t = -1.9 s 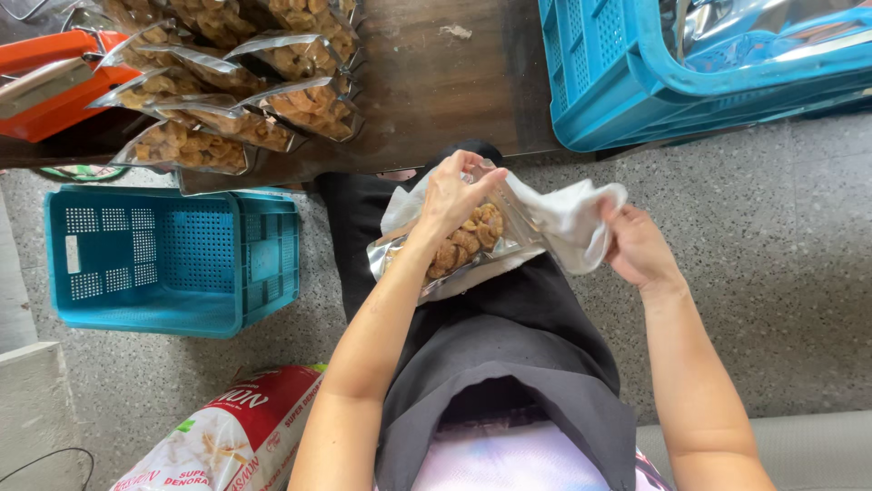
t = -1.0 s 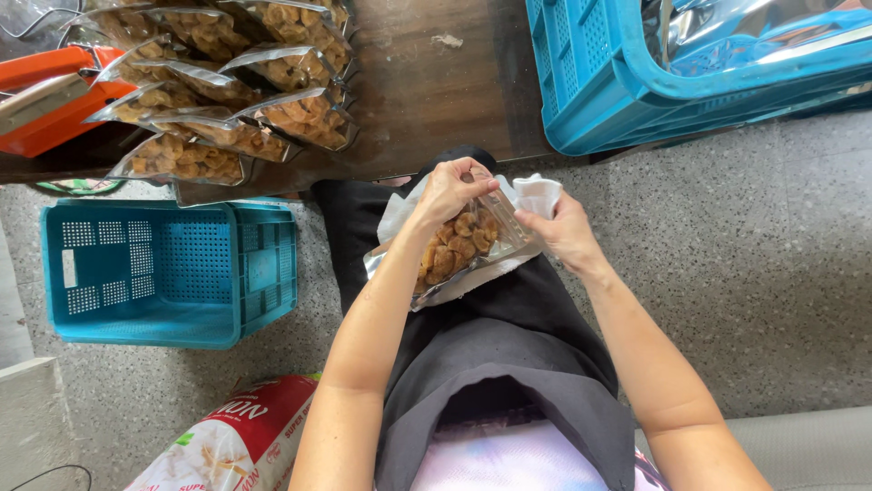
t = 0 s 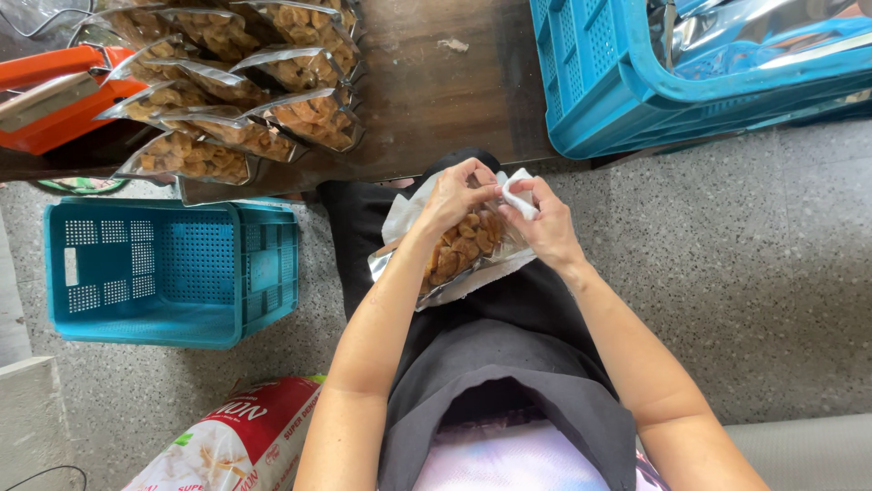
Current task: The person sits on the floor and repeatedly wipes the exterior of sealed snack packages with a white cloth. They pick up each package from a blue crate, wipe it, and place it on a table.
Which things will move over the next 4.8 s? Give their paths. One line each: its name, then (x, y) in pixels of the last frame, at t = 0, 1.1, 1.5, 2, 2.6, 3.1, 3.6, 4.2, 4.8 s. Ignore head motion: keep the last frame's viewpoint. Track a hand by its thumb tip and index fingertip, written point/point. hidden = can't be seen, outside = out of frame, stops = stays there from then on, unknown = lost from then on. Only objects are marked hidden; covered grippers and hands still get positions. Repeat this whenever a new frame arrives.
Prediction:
white cloth: (515, 218) (518, 229) (517, 229) (516, 216) (502, 217) (498, 238) (502, 246) (504, 245) (501, 260)
clear and silver snack pouch: (456, 245) (454, 248) (451, 248) (452, 249) (451, 249) (451, 250) (449, 249) (448, 249) (438, 246)
left hand: (502, 190)/(492, 182) (482, 179)/(461, 175) (479, 182)/(465, 164) (477, 191)/(462, 159) (475, 192)/(460, 153) (481, 194)/(462, 152) (459, 180)/(458, 177) (467, 174)/(463, 172) (471, 176)/(469, 177)
right hand: (501, 209)/(508, 192) (493, 186)/(487, 185) (485, 192)/(483, 174) (519, 176)/(511, 167) (483, 207)/(500, 181) (483, 203)/(475, 170) (475, 190)/(480, 133) (475, 181)/(504, 122) (514, 242)/(499, 196)

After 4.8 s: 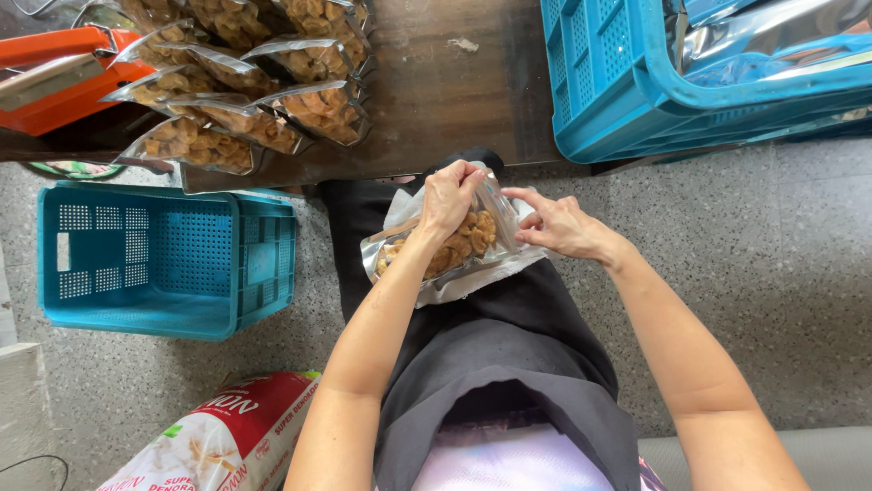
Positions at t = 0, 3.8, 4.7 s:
white cloth: (507, 256) (465, 245) (533, 211)
clear and silver snack pouch: hidden (425, 77) (344, 219)
left hand: (482, 171)/(478, 173) (375, 149)/(379, 94) (304, 244)/(317, 209)
right hand: (522, 239)/(509, 192) (483, 160)/(458, 104) (631, 177)/(619, 152)

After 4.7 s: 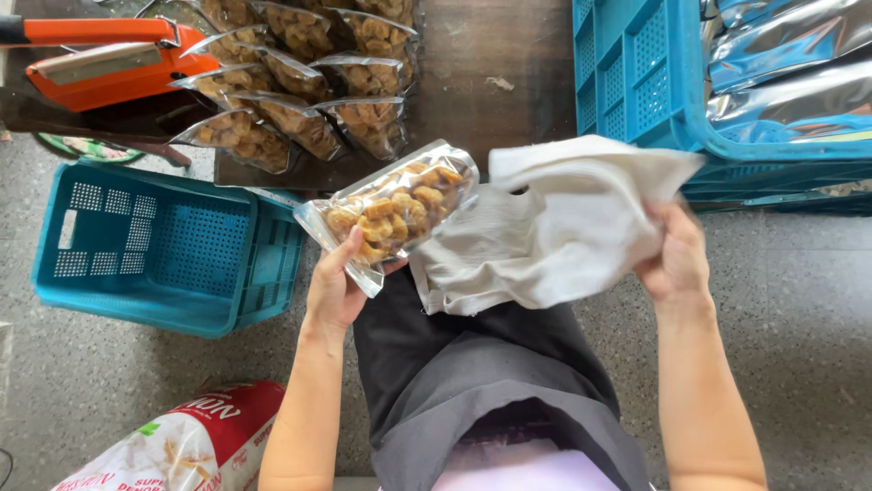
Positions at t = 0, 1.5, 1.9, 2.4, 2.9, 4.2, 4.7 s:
white cloth: (559, 229) (514, 214) (524, 260) (526, 208) (548, 227) (554, 244) (534, 265)
clear and silver snack pouch: (392, 211) (456, 261) (478, 240) (453, 271) (476, 256) (487, 258) (480, 257)
left hand: (357, 228)/(367, 200) (443, 261)/(445, 250) (437, 250)/(443, 247) (428, 284)/(438, 271) (424, 278)/(429, 274) (522, 216)/(538, 204) (499, 196)/(499, 192)
right hand: (653, 206)/(643, 184) (471, 275)/(459, 246) (565, 195)/(552, 195) (481, 282)/(461, 251) (603, 195)/(578, 190) (582, 221)/(563, 226) (511, 203)/(518, 208)

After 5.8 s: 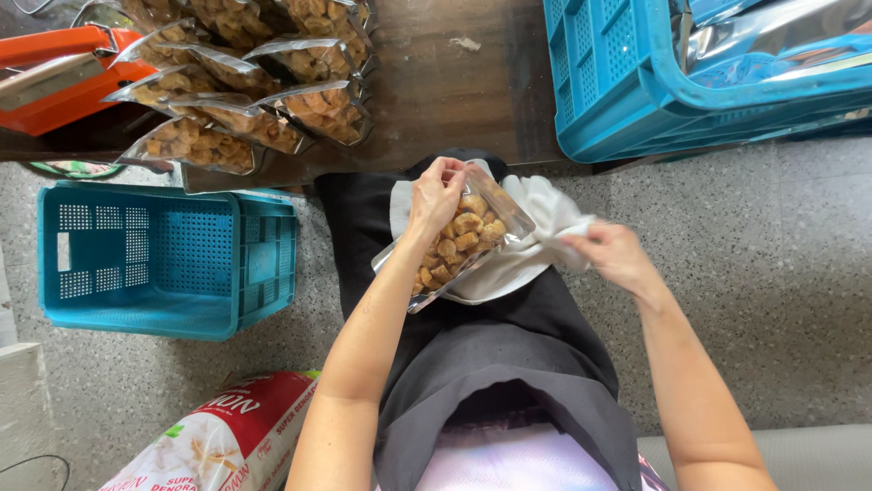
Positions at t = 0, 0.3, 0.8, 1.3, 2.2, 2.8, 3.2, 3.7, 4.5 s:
white cloth: (531, 235) (551, 240) (533, 229) (526, 235) (520, 234) (505, 241) (510, 248) (516, 246) (508, 245)
clear and silver snack pouch: (456, 237) (458, 239) (459, 238) (460, 239) (459, 247) (454, 251) (455, 256) (458, 254) (433, 225)
left hand: (469, 172)/(461, 168) (497, 182)/(476, 176) (500, 181)/(477, 177) (501, 186)/(479, 178) (493, 195)/(488, 187) (482, 189)/(471, 165) (476, 183)/(478, 183) (474, 181)/(474, 182) (438, 177)/(443, 169)
right hand: (568, 239)/(568, 230) (620, 187)/(598, 188) (549, 183)/(537, 180) (527, 189)/(520, 188) (523, 194)/(514, 189) (485, 197)/(502, 179) (480, 199)/(496, 189) (498, 219)/(498, 213) (548, 187)/(552, 183)

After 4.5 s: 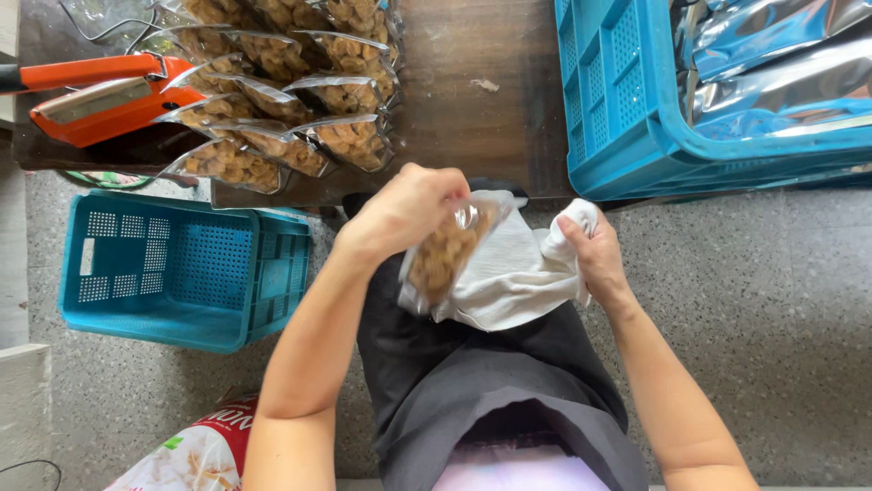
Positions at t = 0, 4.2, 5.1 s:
white cloth: (518, 273) (499, 264) (575, 268)
clear and silver snack pouch: (447, 251) (431, 126) (431, 126)
clear and silver snack pouch: hidden (483, 221) (474, 260)
left hand: (454, 207)/(459, 200) (422, 280)/(426, 270) (418, 289)/(426, 283)
right hand: (558, 219)/(563, 216) (443, 308)/(426, 269) (605, 293)/(572, 262)

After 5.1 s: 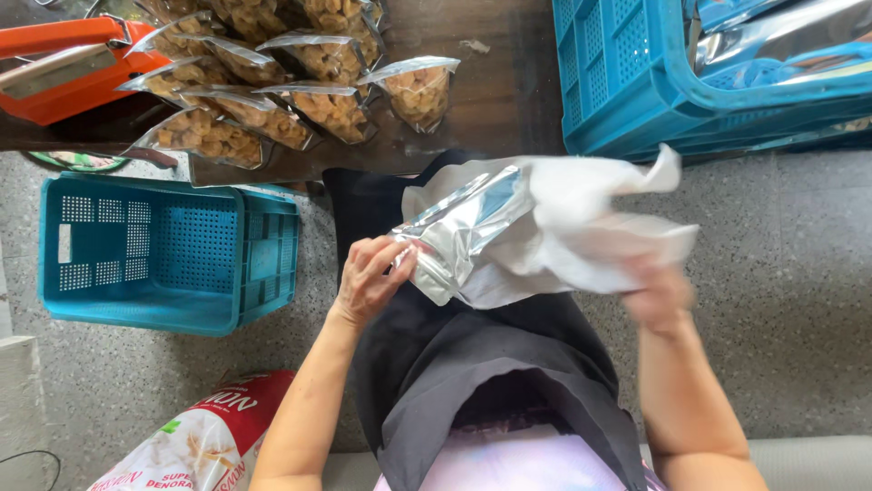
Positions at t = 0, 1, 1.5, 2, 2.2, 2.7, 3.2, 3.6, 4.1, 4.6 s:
white cloth: (565, 232) (468, 210) (550, 220) (508, 224) (510, 240) (546, 213) (517, 254) (514, 251) (510, 246) (546, 232)
clear and silver snack pouch: (461, 229) (458, 224) (456, 222) (442, 233) (446, 234) (433, 275) (456, 241) stops
left hand: (404, 261)/(412, 255) (410, 242)/(408, 241) (407, 239)/(402, 241) (409, 247)/(405, 248) (410, 253)/(407, 254) (459, 235)/(466, 227) (457, 182)/(457, 175) (470, 174)/(468, 174) (468, 181)/(471, 176) (498, 184)/(469, 175)
right hand: (595, 255)/(562, 226) (445, 279)/(430, 249) (611, 206)/(581, 185) (468, 244)/(461, 223) (489, 181)/(488, 190) (594, 177)/(568, 169) (508, 218)/(507, 213) (509, 223)/(509, 222) (488, 190)/(490, 197) (617, 180)/(587, 177)

